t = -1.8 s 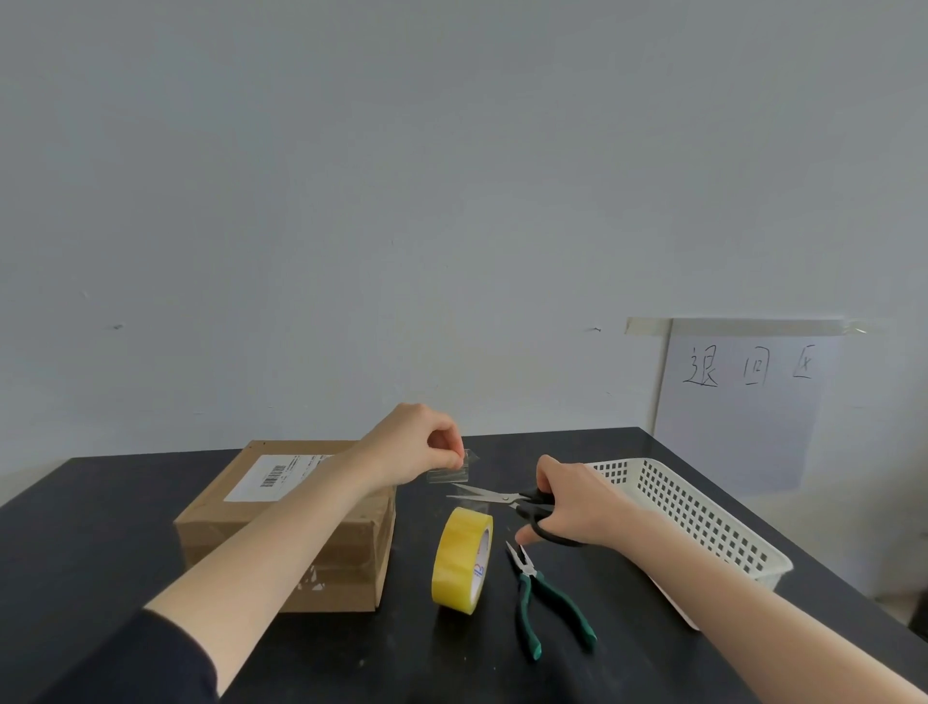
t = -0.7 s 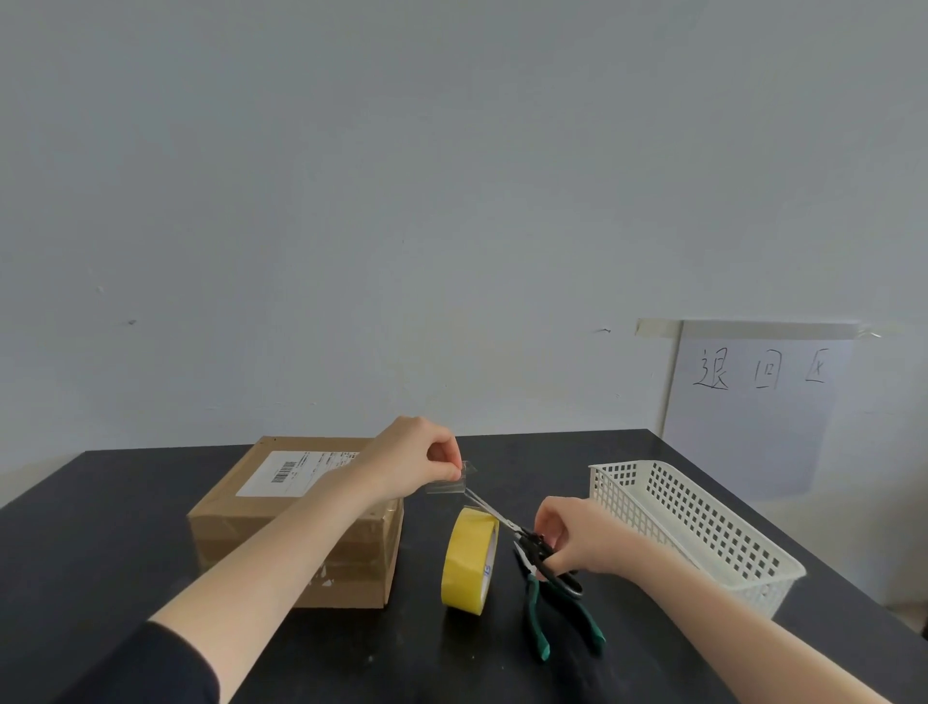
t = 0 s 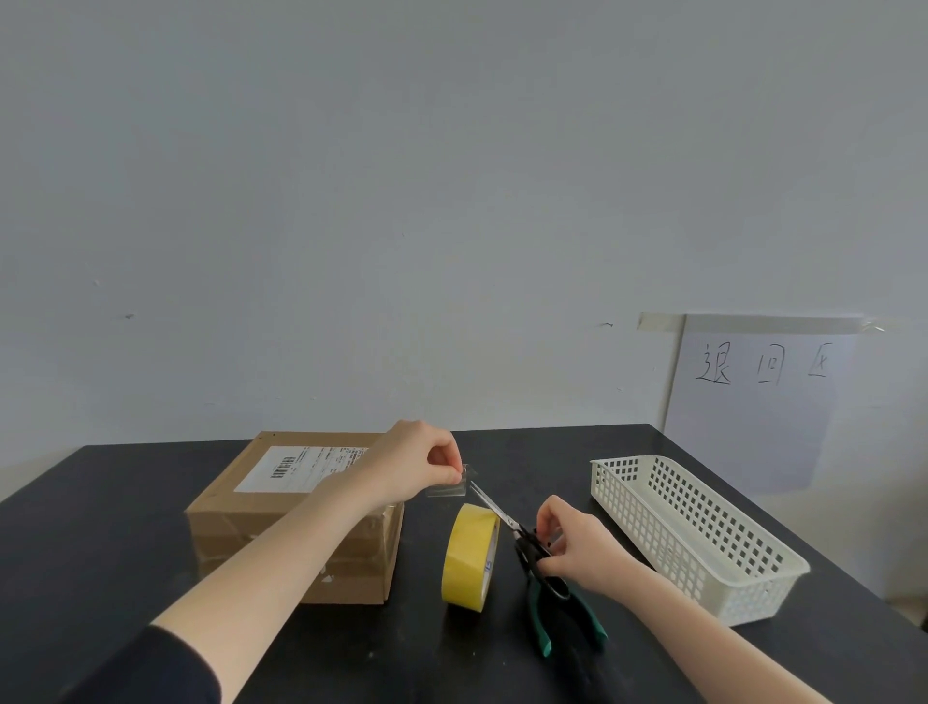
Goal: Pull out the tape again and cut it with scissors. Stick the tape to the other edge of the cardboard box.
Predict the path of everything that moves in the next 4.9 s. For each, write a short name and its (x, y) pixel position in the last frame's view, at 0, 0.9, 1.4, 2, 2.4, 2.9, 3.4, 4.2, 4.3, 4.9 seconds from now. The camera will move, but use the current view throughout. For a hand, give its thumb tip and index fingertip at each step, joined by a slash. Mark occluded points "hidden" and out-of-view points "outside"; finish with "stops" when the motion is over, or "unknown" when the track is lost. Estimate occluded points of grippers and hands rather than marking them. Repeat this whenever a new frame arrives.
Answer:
black-handled scissors: (525, 537) (577, 543) (596, 556) (592, 561) (579, 574) stops
cardboard box with label: (296, 515) (296, 515) (296, 515) (296, 515) (296, 515) (296, 515) (296, 515) (288, 525) (287, 525) (295, 549)
piece of clear tape: (448, 485) (459, 489) (459, 493) (455, 491) (440, 485) (409, 468) (364, 459) (392, 446) (392, 447) (382, 466)
left hand: (460, 473)/(460, 473) (471, 476)/(470, 475) (470, 480)/(471, 478) (465, 477)/(467, 477) (448, 473)/(450, 469) (415, 460)/(408, 451) (345, 454)/(342, 444) (305, 487)/(287, 483) (303, 490)/(283, 482) (243, 520)/(264, 491)
right hand: (541, 566)/(544, 537) (593, 561)/(596, 546) (624, 566)/(621, 568) (637, 568)/(620, 573) (551, 502)/(548, 504) (419, 469)/(419, 460) (376, 461)/(376, 465) (406, 441)/(405, 446) (408, 441)/(407, 445) (397, 464)/(397, 464)

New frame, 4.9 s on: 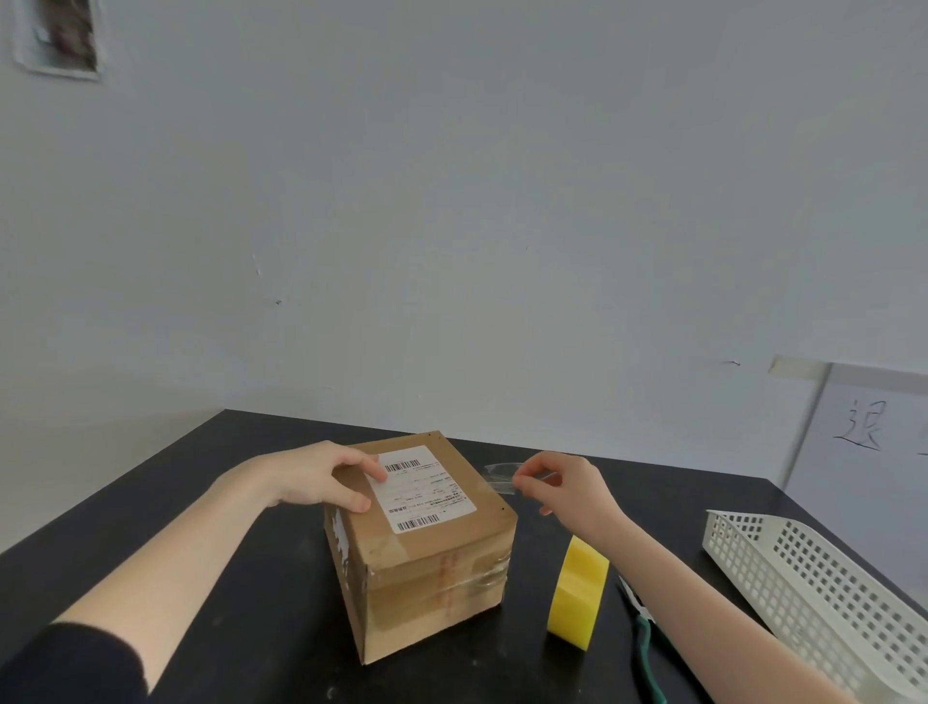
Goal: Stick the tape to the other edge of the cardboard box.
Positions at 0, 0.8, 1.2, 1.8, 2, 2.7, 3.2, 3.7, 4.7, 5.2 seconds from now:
piece of clear tape: (502, 476) (512, 473) (500, 489) (507, 471) (506, 477) (496, 485) (491, 493) (488, 513) (485, 519) (486, 525)
left hand: (373, 504)/(391, 479) (483, 528)/(480, 487) (463, 541)/(465, 502) (492, 497)/(462, 483) (488, 469)/(467, 510) (478, 482)/(482, 490) (480, 481)/(478, 495) (478, 497)/(463, 509) (475, 485)/(470, 482) (466, 484)/(472, 484)
right hand: (516, 476)/(516, 477) (532, 474)/(530, 474) (518, 490)/(518, 492) (528, 475)/(523, 478) (520, 480)/(516, 483) (509, 480)/(510, 462) (499, 481)/(500, 480) (494, 501)/(498, 497) (491, 496)/(487, 496) (489, 506)/(484, 506)

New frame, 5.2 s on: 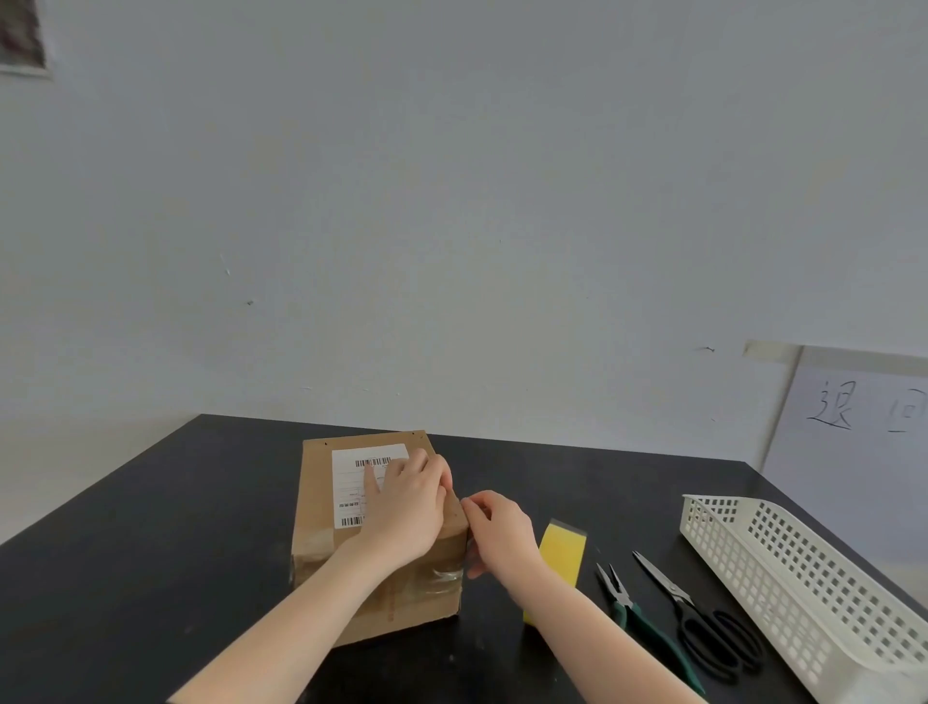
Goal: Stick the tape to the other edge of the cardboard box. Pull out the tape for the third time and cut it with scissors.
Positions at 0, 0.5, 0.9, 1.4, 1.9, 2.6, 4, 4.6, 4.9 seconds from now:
left hand: (440, 480)/(447, 479) (439, 477)/(441, 481) (433, 477)/(443, 483) (492, 460)/(496, 463) (560, 468)/(560, 467) (571, 499)/(572, 507) (564, 498)/(557, 503) (584, 490)/(578, 491) (575, 499)/(581, 493)
right hand: (464, 501)/(460, 501) (474, 512)/(465, 512) (468, 525)/(460, 516) (582, 490)/(596, 473) (585, 516)/(612, 501) (589, 551)/(583, 548) (568, 537)/(566, 543) (572, 516)/(561, 532) (568, 547)/(563, 534)

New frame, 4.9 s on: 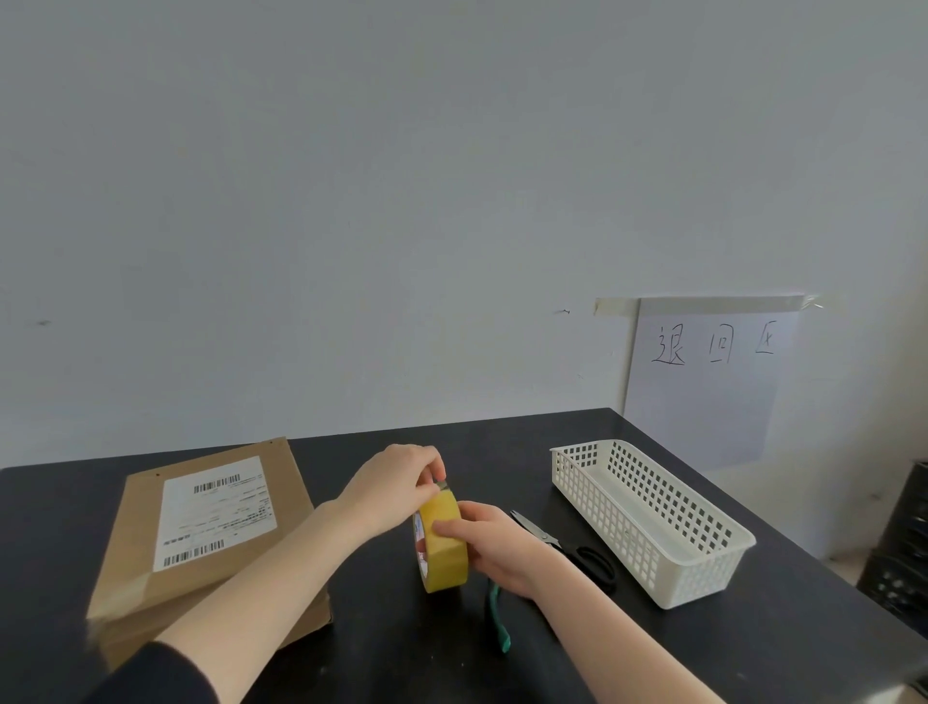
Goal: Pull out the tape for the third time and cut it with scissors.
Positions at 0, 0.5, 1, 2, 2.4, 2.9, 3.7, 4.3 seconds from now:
black-handled scissors: (561, 550) (561, 550) (561, 550) (561, 550) (561, 550) (561, 554) (549, 480) (521, 492)
left hand: (438, 477)/(444, 470) (438, 460)/(452, 465) (443, 477)/(448, 463) (442, 441)/(443, 444) stops
right hand: (433, 526)/(429, 514) (431, 528)/(428, 517) (431, 530)/(427, 524) (457, 491)/(456, 513) (568, 538)/(573, 536) (578, 569)/(587, 557) (529, 547)/(558, 487) (514, 538)/(536, 482)

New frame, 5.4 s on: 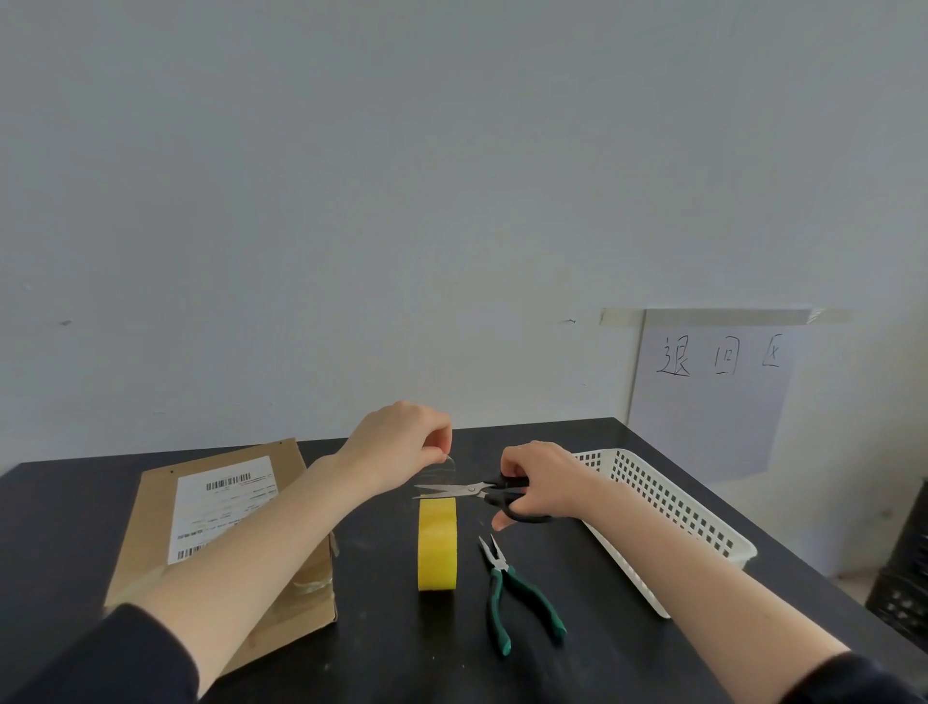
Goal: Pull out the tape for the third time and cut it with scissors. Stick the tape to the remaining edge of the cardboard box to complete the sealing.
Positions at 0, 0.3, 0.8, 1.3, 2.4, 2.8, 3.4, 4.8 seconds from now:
black-handled scissors: (489, 492) (488, 491) (487, 495) (486, 508) (479, 533) (503, 502) (548, 540) (545, 560)
piece of clear tape: (438, 473) (437, 472) (433, 471) (424, 466) (419, 481) (424, 480) (432, 486) (427, 475)
left hand: (445, 448)/(445, 450) (445, 448)/(444, 449) (440, 447)/(440, 449) (427, 442)/(426, 446) (422, 456)/(423, 457) (426, 456)/(426, 458) (435, 464)/(437, 462) (426, 455)/(426, 455)
right hand: (490, 524)/(512, 481) (493, 524)/(515, 484) (491, 525)/(517, 487) (484, 533)/(513, 504) (482, 562)/(490, 542) (506, 533)/(517, 519) (555, 560)/(579, 561) (463, 455)/(463, 466)

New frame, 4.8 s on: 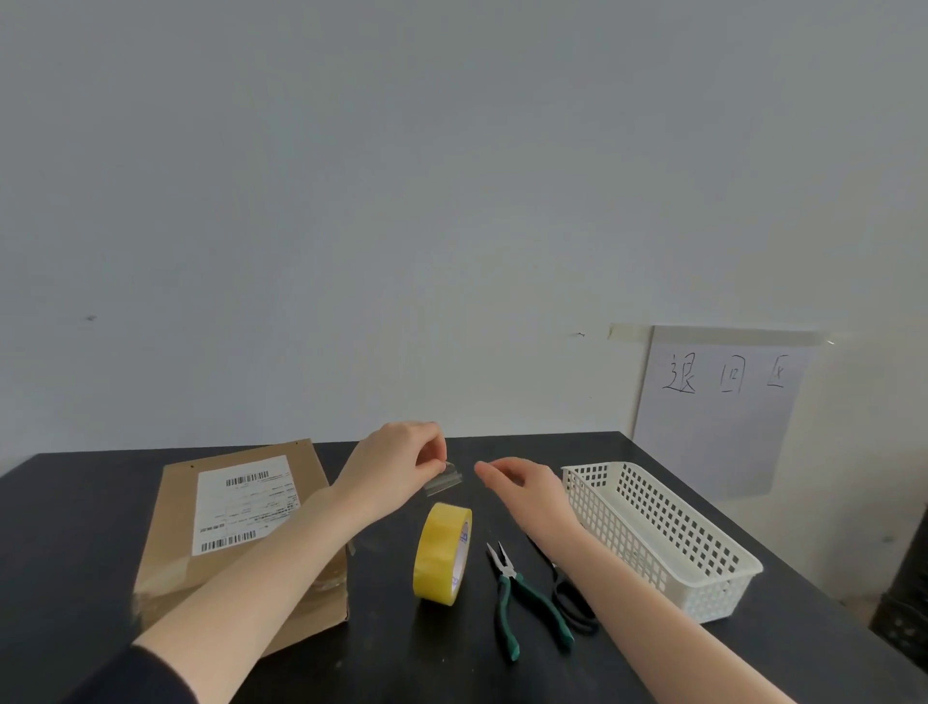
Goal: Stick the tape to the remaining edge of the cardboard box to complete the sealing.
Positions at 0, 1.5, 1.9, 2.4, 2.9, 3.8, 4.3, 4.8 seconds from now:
cardboard box with label: (242, 549) (250, 547) (218, 559) (199, 559) (194, 553) (186, 546) stops
piece of clear tape: (442, 479) (367, 471) (372, 466) (360, 476) (331, 505) (306, 519) (285, 521) (283, 518)
left hand: (442, 459)/(442, 459) (346, 485)/(296, 473) (320, 512)/(291, 491) (189, 579)/(260, 500) (129, 555)/(234, 507) (275, 541)/(281, 482) (293, 522)/(278, 511) (293, 528)/(274, 514)
right hand: (478, 460)/(477, 471) (387, 458)/(379, 451) (382, 461)/(381, 448) (365, 465)/(362, 458) (328, 487)/(327, 487) (305, 503)/(307, 500) (283, 504)/(283, 501) (283, 503)/(281, 502)

